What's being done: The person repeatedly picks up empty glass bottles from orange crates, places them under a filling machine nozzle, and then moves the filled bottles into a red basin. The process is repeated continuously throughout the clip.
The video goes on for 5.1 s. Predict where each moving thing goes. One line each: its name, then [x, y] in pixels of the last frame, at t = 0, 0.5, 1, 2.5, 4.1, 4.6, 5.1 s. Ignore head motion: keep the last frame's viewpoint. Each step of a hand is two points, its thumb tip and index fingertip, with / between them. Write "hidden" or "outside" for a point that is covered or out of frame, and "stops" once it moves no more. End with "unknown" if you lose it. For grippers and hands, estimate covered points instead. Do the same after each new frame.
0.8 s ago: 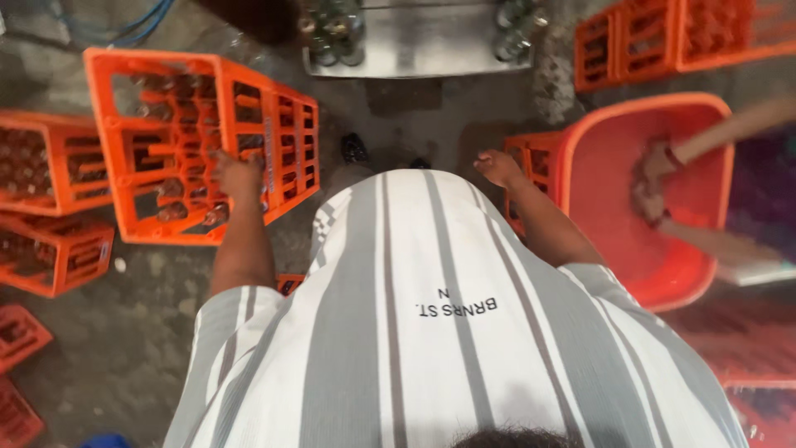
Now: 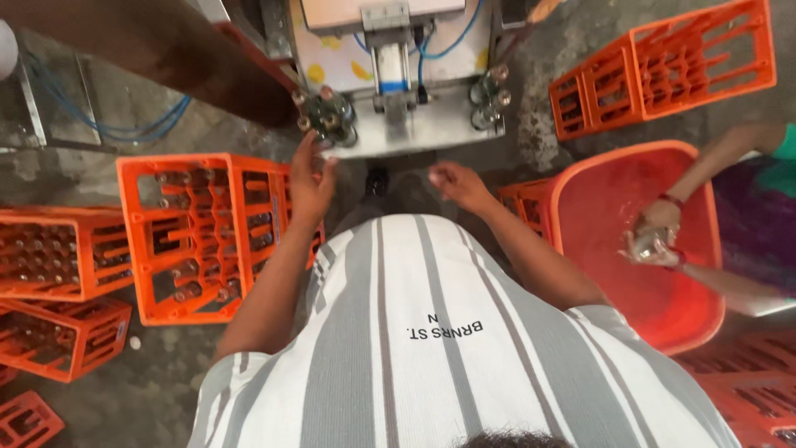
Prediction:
clear glass soda bottle: hidden hidden outside [592, 193] stops
clear glass soda bottle: hidden hidden outside [594, 234] hidden hidden [647, 264]
empty glass bottle: [341, 128] [341, 128] [341, 128] [341, 128] [340, 106] [343, 102] [320, 86]
left hand: [333, 156]/[309, 128] outside outside [538, 206]/[536, 188] [348, 121]/[339, 85] [355, 104]/[344, 93] [308, 84]/[312, 63]

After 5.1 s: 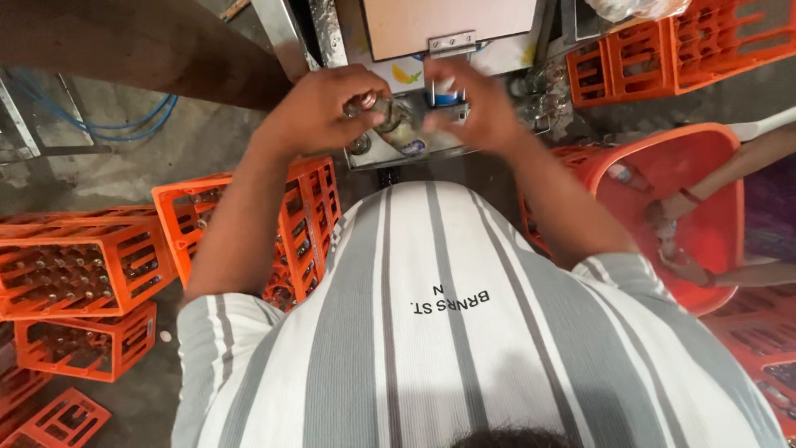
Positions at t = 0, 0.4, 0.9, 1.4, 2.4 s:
empty glass bottle: [393, 123] [415, 68] hidden hidden hidden
left hand: [378, 121]/[382, 97] [399, 38]/outside [375, 157]/[366, 130] [380, 154]/[376, 131] [488, 204]/[499, 193]
right hand: [429, 124]/[433, 71] [414, 97]/[422, 39] unknown

